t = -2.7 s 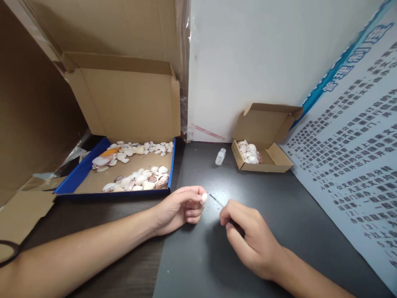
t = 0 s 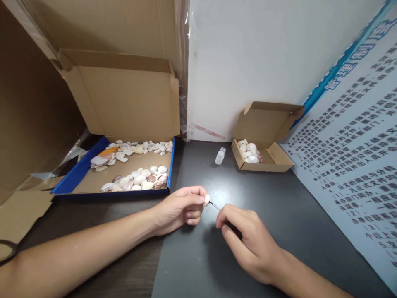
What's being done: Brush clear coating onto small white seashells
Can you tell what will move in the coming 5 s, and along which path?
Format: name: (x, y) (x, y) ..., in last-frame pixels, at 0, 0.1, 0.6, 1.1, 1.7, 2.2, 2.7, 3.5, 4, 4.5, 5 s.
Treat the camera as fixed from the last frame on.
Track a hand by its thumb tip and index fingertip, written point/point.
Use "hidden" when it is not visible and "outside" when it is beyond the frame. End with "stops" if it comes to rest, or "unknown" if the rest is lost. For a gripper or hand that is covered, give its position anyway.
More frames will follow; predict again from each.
right hand: (227, 227)/(223, 236) (227, 226)/(222, 235) (230, 229)/(224, 240) (228, 228)/(222, 237) (231, 231)/(225, 243) (231, 231)/(225, 243) (227, 231)/(220, 241) (233, 231)/(226, 243) (228, 226)/(222, 235) (230, 225)/(225, 236) (231, 224)/(226, 233)

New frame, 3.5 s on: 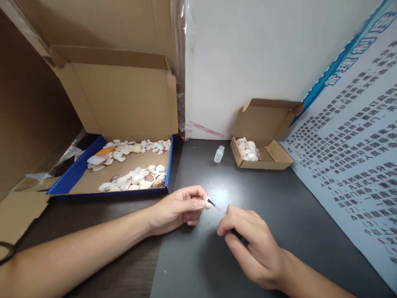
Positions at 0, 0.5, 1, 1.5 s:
right hand: (231, 230)/(224, 243) (226, 225)/(220, 234) (229, 224)/(224, 235) (230, 223)/(225, 232)

